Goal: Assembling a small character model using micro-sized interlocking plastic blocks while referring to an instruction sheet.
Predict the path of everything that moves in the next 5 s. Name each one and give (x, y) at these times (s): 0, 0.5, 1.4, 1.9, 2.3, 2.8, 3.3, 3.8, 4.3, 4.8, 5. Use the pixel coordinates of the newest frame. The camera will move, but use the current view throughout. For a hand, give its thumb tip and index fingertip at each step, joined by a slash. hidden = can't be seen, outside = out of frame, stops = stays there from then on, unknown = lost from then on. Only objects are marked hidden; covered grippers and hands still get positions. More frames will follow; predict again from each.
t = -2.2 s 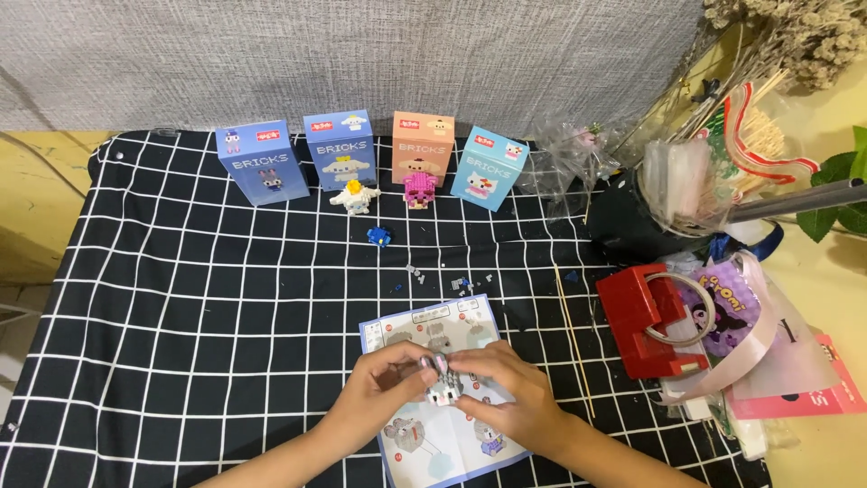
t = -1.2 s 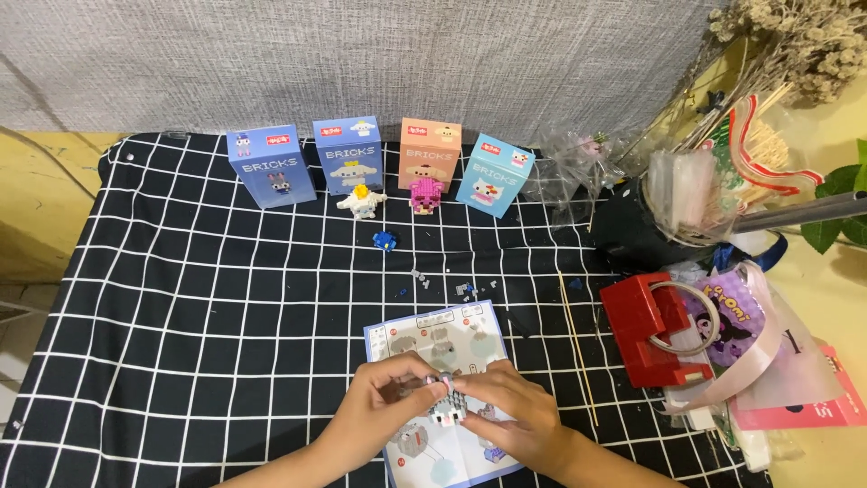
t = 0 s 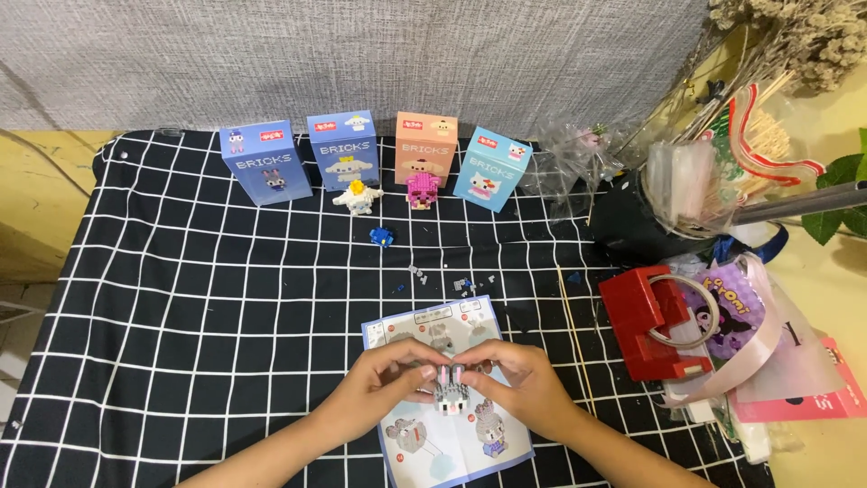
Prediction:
grey micro-block bunny head: (451, 392) (447, 406) (392, 323) (358, 290) (360, 294) (383, 312) (446, 419) (432, 402) (413, 363) (400, 340) (393, 334)
instruction sheet: (444, 393) (444, 393) (451, 394) (444, 393) (446, 392) (450, 392) (454, 417) (451, 406) (451, 406) (447, 396) (447, 399)
left hand: (432, 373)/(450, 363) (434, 418)/(450, 410) (384, 341)/(371, 306) (345, 302)/(339, 273) (349, 301)/(347, 268) (374, 326)/(372, 287) (434, 438)/(467, 411) (416, 414)/(451, 392) (402, 374)/(428, 350) (391, 354)/(411, 324) (385, 342)/(400, 308)
right hand: (462, 382)/(453, 360) (459, 414)/(455, 407) (495, 320)/(489, 311) (469, 349)/(459, 350) (493, 335)/(480, 332) (489, 358)/(468, 340) (506, 399)/(479, 358) (521, 364)/(501, 338) (534, 327)/(522, 304) (501, 343)/(488, 321) (498, 342)/(486, 325)

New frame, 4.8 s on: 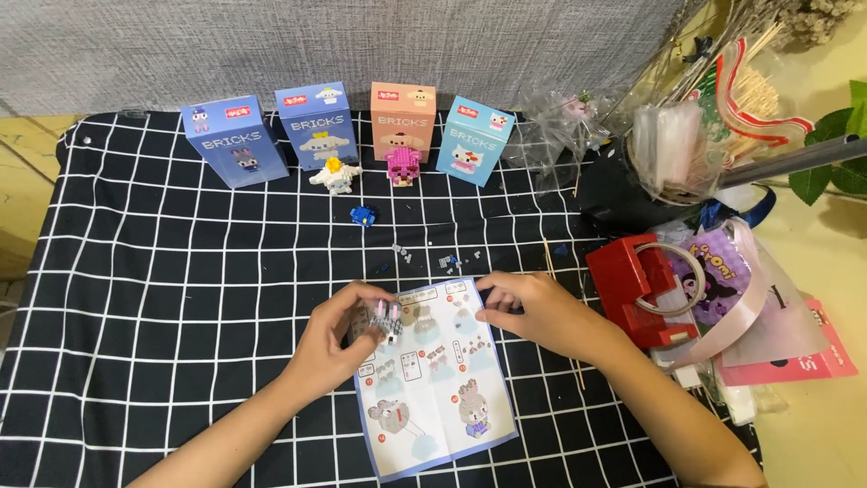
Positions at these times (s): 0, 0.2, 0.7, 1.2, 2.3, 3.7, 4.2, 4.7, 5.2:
grey micro-block bunny head: (383, 320) (376, 314) (343, 283) (303, 260) (331, 274) (361, 330) (362, 330) (366, 351) (368, 365)
instruction sheet: (431, 374) (432, 377) (482, 339) (472, 349) (427, 374) (368, 355) (368, 356) (374, 376) (381, 390)
left hand: (375, 334)/(394, 304) (368, 323)/(382, 287) (335, 294)/(339, 266) (294, 271)/(290, 243) (320, 280)/(320, 254) (354, 403)/(385, 311) (355, 401)/(385, 313) (358, 400)/(392, 337) (368, 390)/(384, 371)
right hand: (487, 318)/(473, 297) (484, 318)/(471, 302) (521, 272)/(502, 271) (513, 278)/(494, 280) (477, 312)/(476, 304) (505, 298)/(499, 275) (419, 406)/(406, 301) (424, 428)/(412, 324) (427, 443)/(421, 338)

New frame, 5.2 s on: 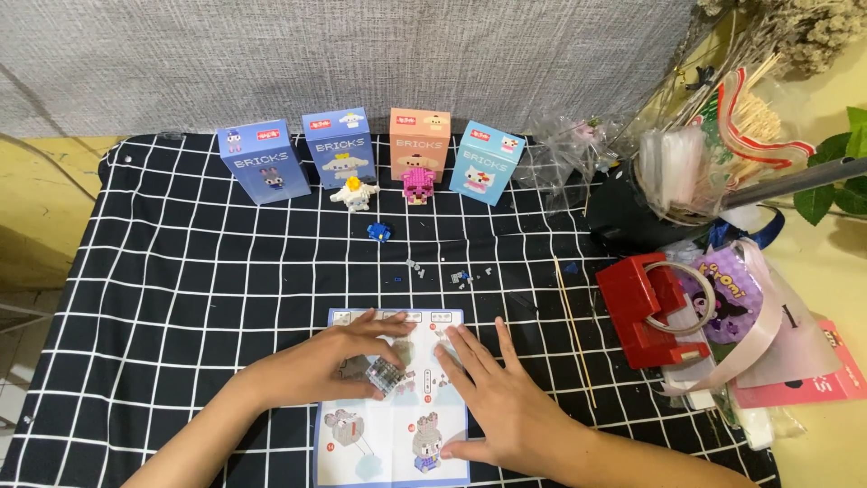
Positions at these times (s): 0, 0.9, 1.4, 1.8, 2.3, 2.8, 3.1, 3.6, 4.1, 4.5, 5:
grey micro-block bunny head: (383, 374) (324, 271) (324, 270) (324, 271) (321, 268) (323, 268) (325, 270) (327, 272) (325, 270) (343, 292) (417, 425)
instruction sheet: (394, 400) (416, 380) (416, 380) (415, 380) (420, 389) (472, 398) (473, 350) (555, 274) (551, 308) (418, 412) (423, 407)
left hand: (382, 399)/(398, 381) (336, 284)/(343, 264) (335, 283)/(342, 265) (335, 284)/(342, 267) (335, 280)/(342, 264) (335, 280)/(342, 268) (341, 283)/(343, 259) (339, 284)/(343, 260) (337, 281)/(342, 260) (358, 309)/(356, 279) (430, 457)/(447, 415)
right hand: (439, 456)/(435, 349) (502, 412)/(485, 320) (506, 399)/(488, 336) (440, 472)/(410, 357) (431, 484)/(400, 373) (507, 439)/(468, 391) (510, 396)/(482, 351) (578, 319)/(555, 255) (583, 375)/(538, 298) outside/(407, 418) (455, 480)/(426, 438)

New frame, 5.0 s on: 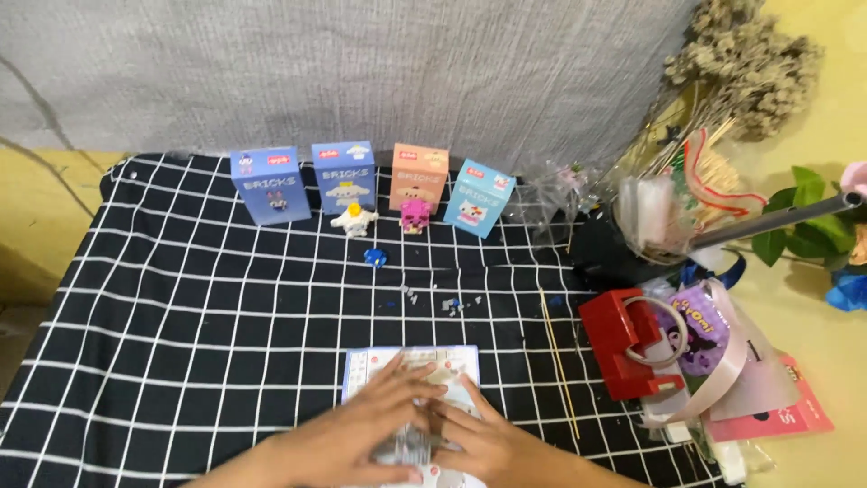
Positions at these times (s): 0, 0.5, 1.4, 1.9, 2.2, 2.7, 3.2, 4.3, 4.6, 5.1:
grey micro-block bunny head: (406, 445) (417, 418) (393, 423) (399, 400) (403, 391) (413, 389) (414, 382) (399, 385) stops
left hand: (419, 477)/(435, 435) outside/(448, 392) (406, 434)/(429, 384) (395, 415)/(424, 378) (402, 410)/(417, 368) (406, 409)/(418, 384) (408, 406)/(422, 374) (406, 396)/(416, 377) (404, 396)/(414, 378) (401, 387)/(412, 368)
right hand: outside/(413, 460) (442, 455)/(437, 382) (514, 361)/(492, 330) (494, 358)/(482, 336) (499, 345)/(489, 332) (463, 298)/(451, 288) (462, 306)/(459, 305) (418, 387)/(416, 383) (418, 383)/(414, 379) (411, 380)/(408, 376)

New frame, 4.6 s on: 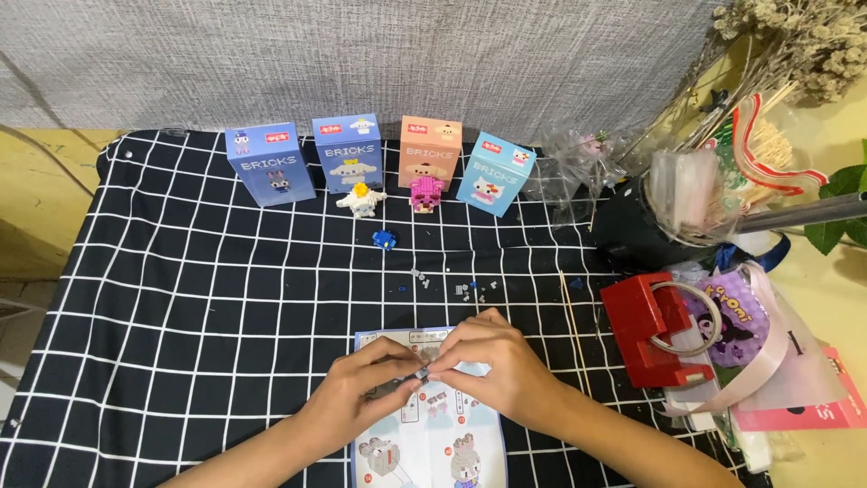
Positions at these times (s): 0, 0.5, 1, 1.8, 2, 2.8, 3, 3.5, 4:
grey micro-block bunny head: (412, 378) (410, 371) (411, 366) (407, 384) (408, 388) (412, 401) (415, 374) (423, 376) (424, 376)
left hand: (417, 390)/(428, 370) (414, 380)/(425, 360) (413, 368)/(426, 365) (411, 377)/(412, 389) (415, 382)/(413, 394) (415, 392)/(410, 406) (410, 357)/(417, 377) (407, 400)/(427, 327) (418, 408)/(419, 344)
right hand: (431, 377)/(427, 373) (424, 373)/(421, 369) (430, 362)/(420, 357) (425, 382)/(418, 373) (427, 389)/(420, 379) (427, 400)/(422, 392) (430, 364)/(421, 362) (437, 343)/(425, 347) (444, 349)/(429, 339)

